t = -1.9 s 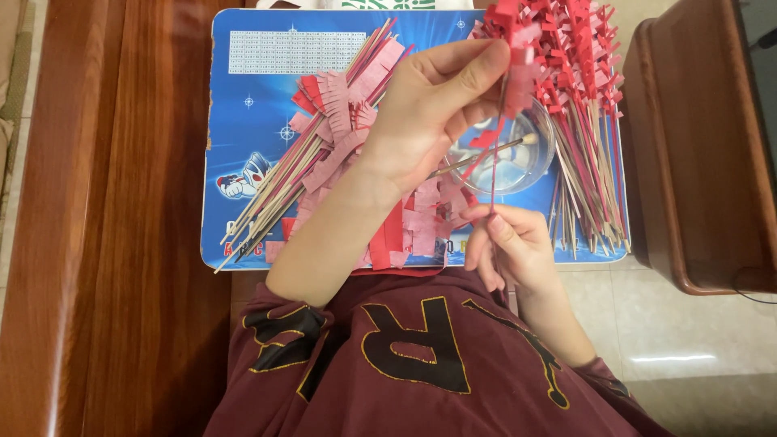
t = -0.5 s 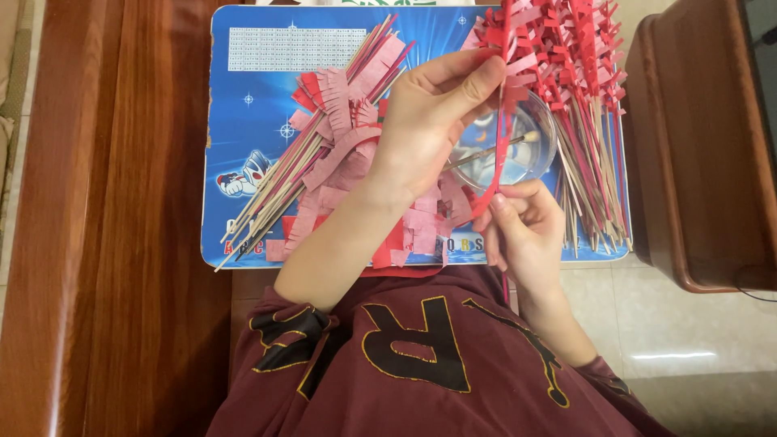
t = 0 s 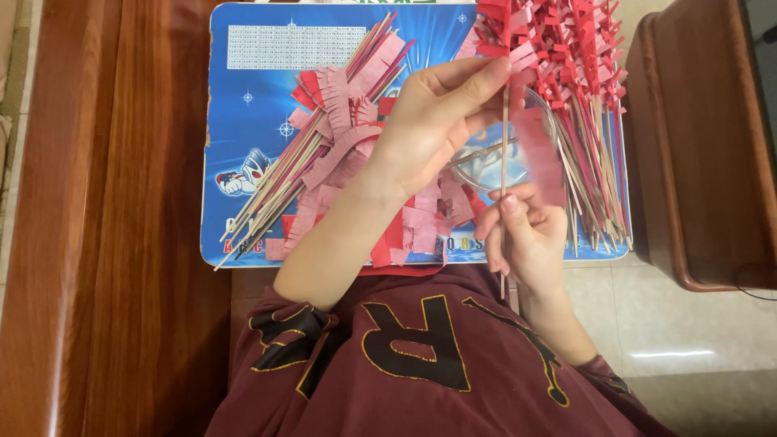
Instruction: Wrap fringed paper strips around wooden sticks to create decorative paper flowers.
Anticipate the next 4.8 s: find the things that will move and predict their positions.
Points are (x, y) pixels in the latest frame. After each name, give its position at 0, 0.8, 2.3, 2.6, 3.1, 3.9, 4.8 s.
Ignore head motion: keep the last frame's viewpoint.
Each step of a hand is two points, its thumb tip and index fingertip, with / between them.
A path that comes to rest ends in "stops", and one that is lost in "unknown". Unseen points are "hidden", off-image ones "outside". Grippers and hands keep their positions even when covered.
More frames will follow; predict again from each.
pink stick wrapped with red fringed paper: (505, 121) (511, 123) (484, 137) (477, 130) (471, 122) (480, 125) (491, 137)
left hand: (488, 77)/(511, 60) (498, 96)/(514, 75) (474, 133)/(484, 116) (466, 120)/(470, 98) (463, 124)/(471, 112) (462, 123)/(477, 114) (475, 126)/(495, 120)
right hand: (510, 200)/(495, 196) (502, 198)/(480, 188) (500, 197)/(470, 212) (491, 194)/(488, 188) (491, 197)/(481, 188) (494, 196)/(476, 192) (504, 183)/(479, 172)

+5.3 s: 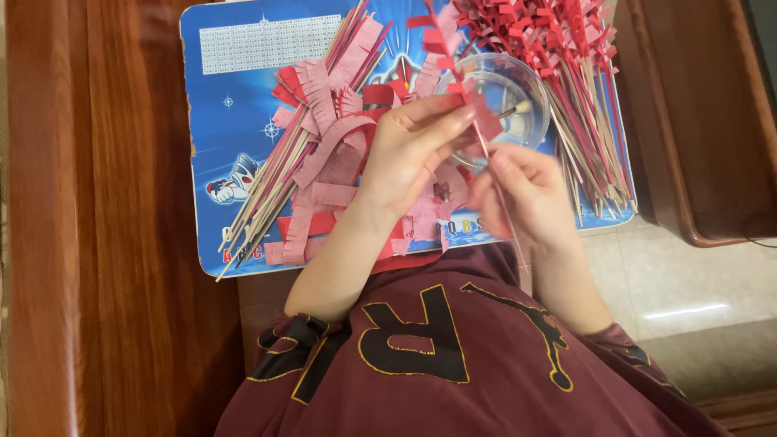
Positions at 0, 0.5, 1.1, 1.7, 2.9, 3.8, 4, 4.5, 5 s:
pink stick wrapped with red fringed paper: (477, 126) (447, 126) (472, 138) (466, 126) (487, 118) (476, 130) (473, 131) (463, 120) (464, 111)
left hand: (457, 119)/(470, 102) (427, 100)/(425, 88) (449, 107)/(453, 96) (438, 100)/(437, 89) (468, 119)/(472, 78) (476, 138)/(470, 93) (476, 147)/(467, 103) (473, 149)/(460, 97) (469, 134)/(445, 105)
right hand: (503, 158)/(477, 155) (505, 115)/(490, 87) (525, 130)/(506, 104) (488, 167)/(485, 140) (511, 158)/(494, 142) (498, 175)/(471, 186) (504, 184)/(473, 196) (486, 188)/(455, 189) (477, 169)/(488, 159)

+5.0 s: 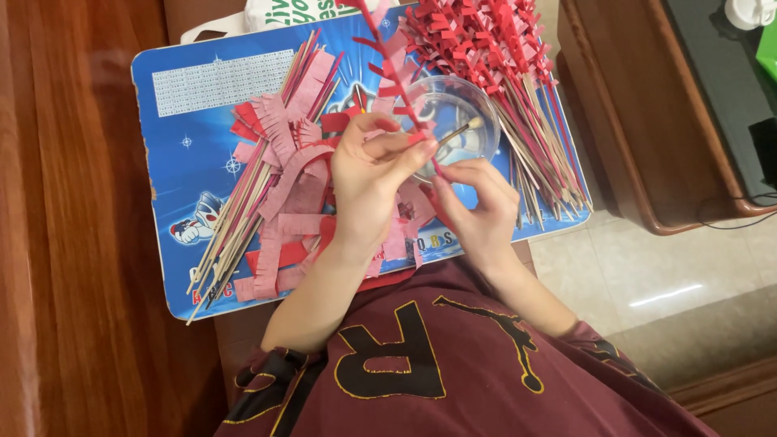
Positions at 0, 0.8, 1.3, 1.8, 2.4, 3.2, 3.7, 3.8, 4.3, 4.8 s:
pink stick wrapped with red fringed paper: (416, 125) (574, 63) hidden hidden hidden hidden hidden hidden hidden hidden
plain wooden stick: hidden hidden hidden hidden hidden hidden hidden hidden (579, 159) (594, 164)
left hand: (423, 147)/(397, 121) (412, 135)/(423, 111) (321, 122)/(327, 92) (268, 84)/(260, 77) (297, 48)/(289, 46) unknown
right hand: (436, 179)/(444, 169) (587, 95)/(587, 98) (578, 100)/(574, 97) (594, 110)/(608, 80) (598, 127)/(628, 81) (597, 123)/(618, 83) (491, 160)/(497, 136) (462, 177)/(471, 148) (661, 173)/(605, 172) (572, 137)/(537, 156)

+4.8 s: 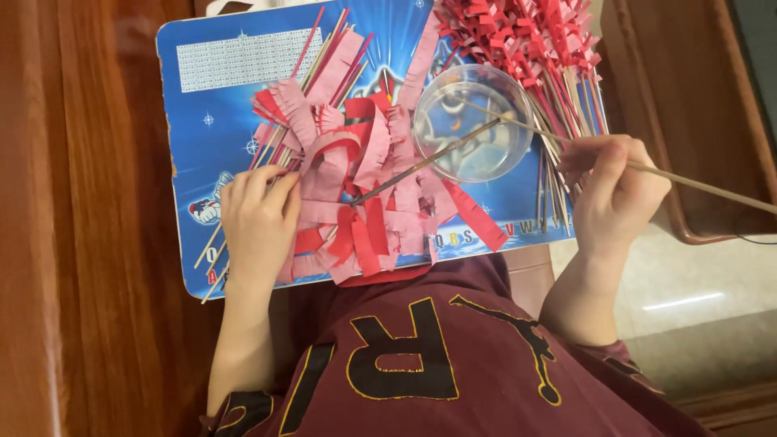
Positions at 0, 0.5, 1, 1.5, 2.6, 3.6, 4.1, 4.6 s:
plain wooden stick: (643, 168) (640, 183) (647, 183) (532, 173) (464, 121) (441, 143) (439, 148) (442, 156)
pink and red fringed paper strip: (322, 148) (320, 159) (318, 157) (337, 138) (405, 87) (417, 47) (433, 58) (450, 84)
left hand: (298, 187)/(295, 175) (281, 183)/(277, 174) (270, 159)/(278, 147) (327, 142)/(325, 122) (376, 36)/(371, 16) (365, 49)/(378, 32) (370, 53)/(375, 30) (369, 59)/(378, 27)
right hand: (623, 136)/(579, 154) (601, 139)/(585, 144) (553, 164)/(539, 166) (538, 170)/(509, 149) (477, 189)/(477, 152) (464, 191)/(461, 156) (464, 195)/(462, 161) (472, 204)/(469, 172)

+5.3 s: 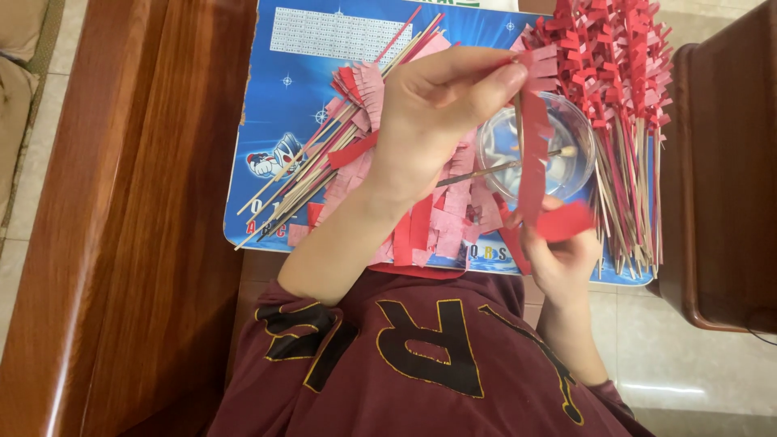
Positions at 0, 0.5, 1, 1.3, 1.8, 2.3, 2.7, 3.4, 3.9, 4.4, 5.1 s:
plain wooden stick: (523, 176) (516, 182) (512, 183) (513, 181) (518, 181) (509, 182) (516, 186) (511, 187) (512, 189) (496, 161) (502, 161)
pink and red fringed paper strip: (534, 152) (504, 158) (500, 147) (504, 145) (508, 135) (492, 131) (491, 151) (500, 151) (524, 129) (489, 106) (503, 111)
left hand: (508, 85)/(514, 70) (499, 78)/(514, 69) (493, 82)/(510, 75) (498, 82)/(509, 66) (509, 93)/(514, 65) (487, 74)/(503, 56) (489, 90)/(500, 88) (495, 93)/(513, 84) (499, 97)/(524, 101) (471, 55)/(490, 45) (477, 66)/(505, 65)
right hand: (529, 218)/(532, 193) (521, 226)/(528, 203) (523, 231)/(519, 206) (512, 222)/(519, 196) (516, 221)/(523, 194) (516, 225)/(519, 199) (531, 230)/(529, 205) (527, 234)/(507, 217) (528, 238)/(504, 233) (494, 219)/(498, 189) (506, 208)/(491, 189)

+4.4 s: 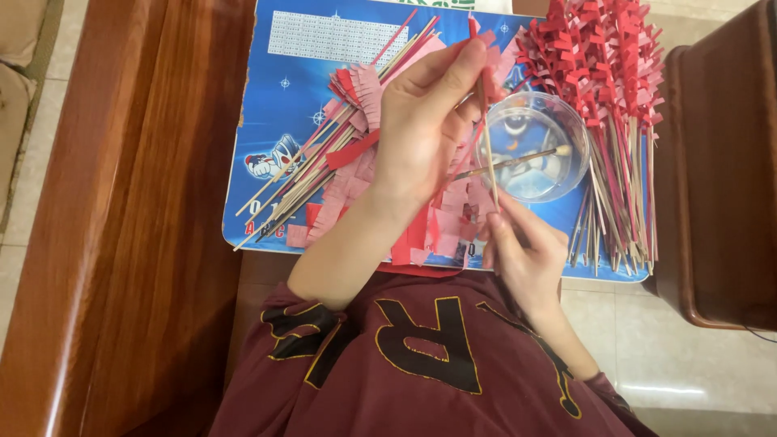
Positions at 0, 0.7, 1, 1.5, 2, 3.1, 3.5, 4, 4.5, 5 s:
plain wooden stick: (490, 164) (496, 164) (500, 161) (486, 166) (484, 169) (501, 166) (497, 162) (509, 158) (510, 152) (515, 151)
pink and red fringed paper strip: (483, 109) (497, 115) (505, 98) (481, 129) (482, 118) (499, 120) (499, 119) (512, 126) (511, 118) (518, 111)
left hand: (465, 61)/(483, 51) (471, 71)/(498, 71) (484, 86)/(505, 79) (478, 99)/(494, 90) (471, 101)/(490, 106) (488, 122)/(514, 114) (490, 117)/(508, 122) (501, 132)/(522, 129) (506, 129)/(518, 129) (506, 140)/(527, 145)
right hand: (490, 221)/(493, 192) (502, 210)/(486, 192) (503, 208)/(487, 190) (496, 216)/(469, 212) (488, 214)/(471, 200) (510, 217)/(483, 219) (508, 212)/(481, 204) (506, 214)/(486, 207) (503, 215)/(492, 195) (520, 211)/(490, 212)

